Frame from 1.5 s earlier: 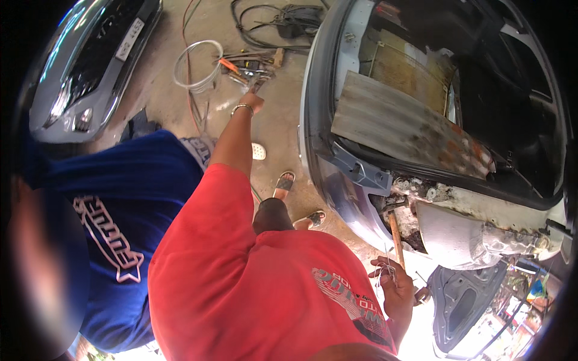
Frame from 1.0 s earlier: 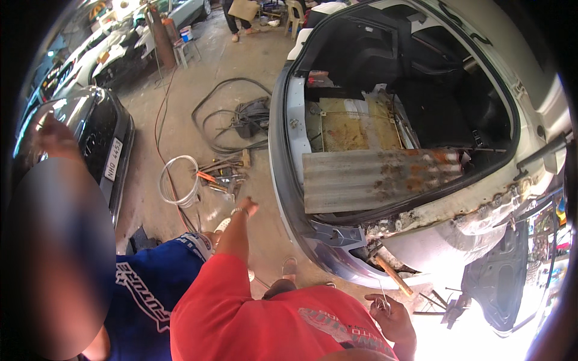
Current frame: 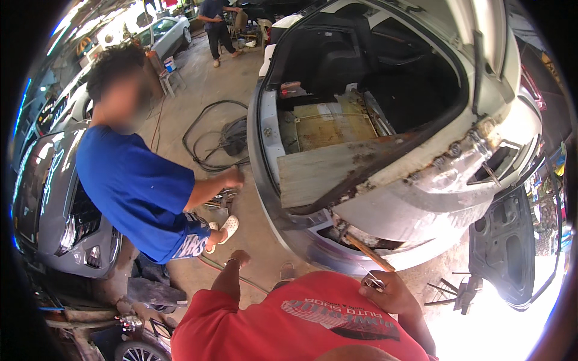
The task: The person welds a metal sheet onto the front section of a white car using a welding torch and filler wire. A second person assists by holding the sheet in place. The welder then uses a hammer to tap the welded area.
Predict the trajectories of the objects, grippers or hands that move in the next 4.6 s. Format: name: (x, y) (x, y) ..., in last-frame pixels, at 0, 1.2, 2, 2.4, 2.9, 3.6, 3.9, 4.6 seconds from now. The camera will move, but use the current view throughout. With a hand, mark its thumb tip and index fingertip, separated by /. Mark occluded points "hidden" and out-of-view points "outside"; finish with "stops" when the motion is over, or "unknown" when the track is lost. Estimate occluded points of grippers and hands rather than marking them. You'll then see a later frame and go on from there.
coiled silver filler wire: (375, 282) (394, 310) (393, 272) (401, 287) (392, 295) (361, 297) (375, 290) (422, 276)
rusty locking pliers with yellow tip: hidden (494, 177) (494, 177) (494, 177) (472, 157) (473, 160) (468, 156) (475, 172)
left hand: (243, 263)/(246, 261) (249, 279)/(252, 277) (380, 289)/(383, 279) (405, 285)/(400, 285) (399, 291)/(396, 292) (374, 299)/(373, 300) (385, 291)/(384, 294) (428, 276)/(427, 280)
right hand: (362, 289)/(365, 290) (384, 319)/(383, 309) (397, 287)/(396, 268) (475, 199)/(487, 182) (478, 170)/(477, 160) (481, 174)/(472, 157) (484, 150)/(474, 149) (480, 171)/(476, 165)

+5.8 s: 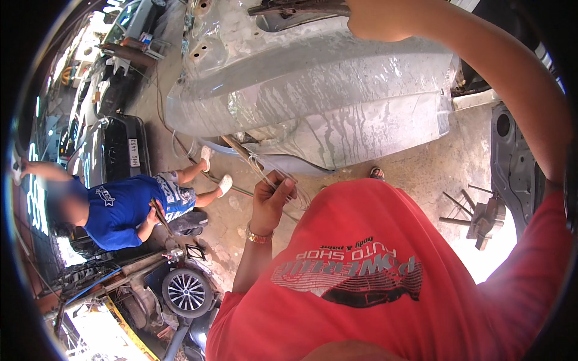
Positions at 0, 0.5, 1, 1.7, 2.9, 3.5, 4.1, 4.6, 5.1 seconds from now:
coiled silver filler wire: (271, 178) (290, 139) (329, 20) (341, 16) (335, 25) (317, 29) (328, 29) (311, 45) (204, 165)
rusty locking pliers with yellow tip: (309, 8) (320, 4) (314, 1) (354, 6) (340, 23) outside (310, 2) (322, 5) outside
left hand: (288, 179)/(292, 184) (304, 146)/(308, 141) (358, 12)/outside (386, 38)/(374, 11) (375, 47)/(378, 33) (344, 26)/(338, 11) outside (346, 43)/(330, 24) (232, 155)/(221, 133)
right hand: (365, 22)/(366, 15) (367, 19)/outside (355, 34)/outside (420, 20)/(424, 27) (382, 80)/(348, 26) (382, 40)/(380, 36) (364, 29)/(368, 24) (368, 15)/(357, 1) outside

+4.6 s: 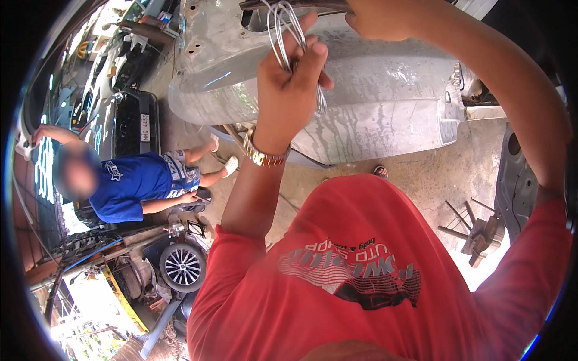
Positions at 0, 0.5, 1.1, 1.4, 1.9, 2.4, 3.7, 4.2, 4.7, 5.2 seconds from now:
coiled silver filler wire: (291, 47) (195, 154) (138, 213) (141, 245) (140, 264) (137, 254) (221, 159) (277, 135) (265, 88) (299, 95)
rusty locking pliers with yellow tip: (307, 5) outside outside stops
rusty locking pliers with yellow tip: (207, 184) (207, 184) (207, 184) (207, 184) (207, 184) (207, 184) (251, 200) (331, 111) (349, 101) (312, 25)
left hand: (325, 45)/(315, 24) (221, 147)/(213, 126) (148, 202)/(142, 199) (145, 237)/(149, 237) (141, 251)/(150, 258) (130, 236)/(141, 241) (244, 177)/(258, 168) (312, 161)/(294, 106) (295, 88)/(294, 74) (322, 101)/(320, 75)
right hand: (359, 14)/outside outside (395, 27)/outside (420, 124)/(424, 99) (394, 139)/(395, 131) (399, 137)/(402, 134) (320, 190)/(275, 170) (391, 130)/(361, 85) (377, 131)/(358, 76) (325, 40)/(319, 9)

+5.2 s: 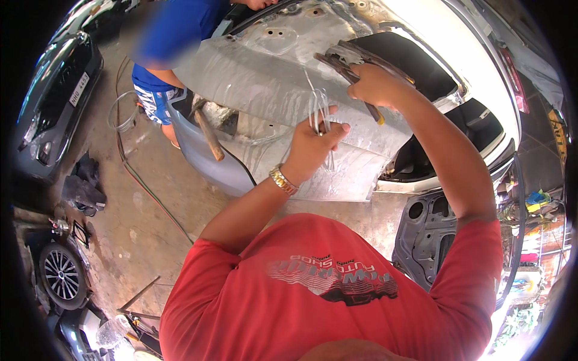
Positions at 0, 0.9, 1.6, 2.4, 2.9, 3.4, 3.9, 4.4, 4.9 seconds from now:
coiled silver filler wire: (321, 117) (342, 92) (341, 89) (340, 88) (324, 86) (293, 92) (290, 105) (296, 106) (357, 87)
left hand: (347, 127)/(337, 112) (359, 83)/(358, 94) (362, 84)/(359, 98) (360, 81)/(359, 83) (352, 88)/(342, 78) (321, 97)/(315, 88) (314, 111)/(312, 103) (319, 116)/(318, 107) (376, 87)/(373, 98)
right hand: (354, 93)/(352, 72) (356, 86)/(363, 80) (365, 99)/(364, 73) (362, 92)/(371, 81) (366, 96)/(364, 75) (364, 92)/(371, 79) (369, 96)/(380, 85) (372, 95)/(377, 81) (368, 106)/(373, 84)

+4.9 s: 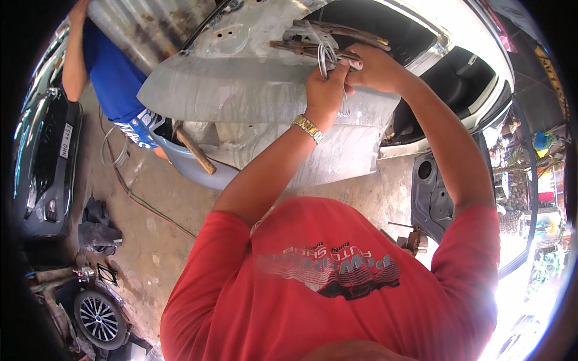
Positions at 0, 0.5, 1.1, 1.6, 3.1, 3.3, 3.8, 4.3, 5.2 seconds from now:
coiled silver filler wire: (328, 63) (325, 65) (327, 73) (322, 76) (328, 63) (328, 61) (231, 103) (201, 139) (189, 147)
rusty locking pliers with yellow tip: (316, 51) (318, 55) (321, 55) (319, 54) (312, 50) (311, 48) (294, 46) stops
left hand: (347, 58)/(348, 70) (347, 65)/(347, 66) (346, 71)/(345, 66) (341, 76)/(341, 67) (354, 59)/(342, 72) (351, 58)/(340, 65) (256, 100)/(251, 96) (221, 130)/(218, 127) (207, 138)/(206, 135)
right hand: (346, 79)/(346, 55) (364, 71)/(360, 71) (362, 67)/(368, 64) (360, 69)/(369, 64) (350, 69)/(353, 59) (350, 66)/(351, 55) (304, 69)/(308, 53) (286, 22)/(283, 31) (301, 23)/(291, 27)

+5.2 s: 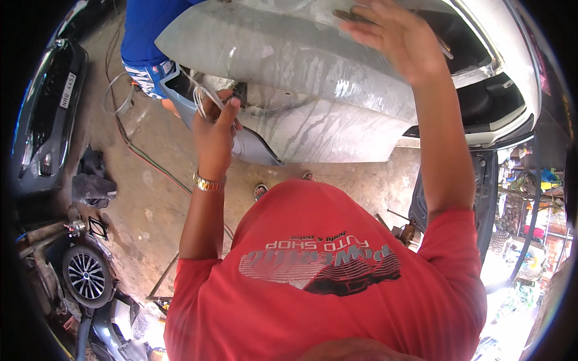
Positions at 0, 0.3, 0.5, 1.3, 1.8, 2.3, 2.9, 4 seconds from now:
coiled silver filler wire: (212, 106) (162, 141) (147, 155) (131, 136) (136, 110) (122, 36) (157, 30) (152, 34)
wooden-handled hammer: (199, 94) (199, 94) (199, 94) (199, 94) (205, 102) (205, 132) (219, 130) (255, 24)
left hand: (236, 99)/(232, 95) (179, 134)/(178, 127) (164, 146)/(165, 141) (141, 156)/(146, 148) (140, 133)/(145, 128) (130, 54)/(138, 47) (159, 52)/(169, 44) (153, 52)/(162, 48)
right hand: (378, 2)/(361, 2) (330, 165)/(330, 162) (310, 174)/(317, 172) (241, 185)/(253, 170) (215, 119)/(222, 100) (217, 161)/(223, 162) (228, 133)/(232, 126) (281, 27)/(280, 33)

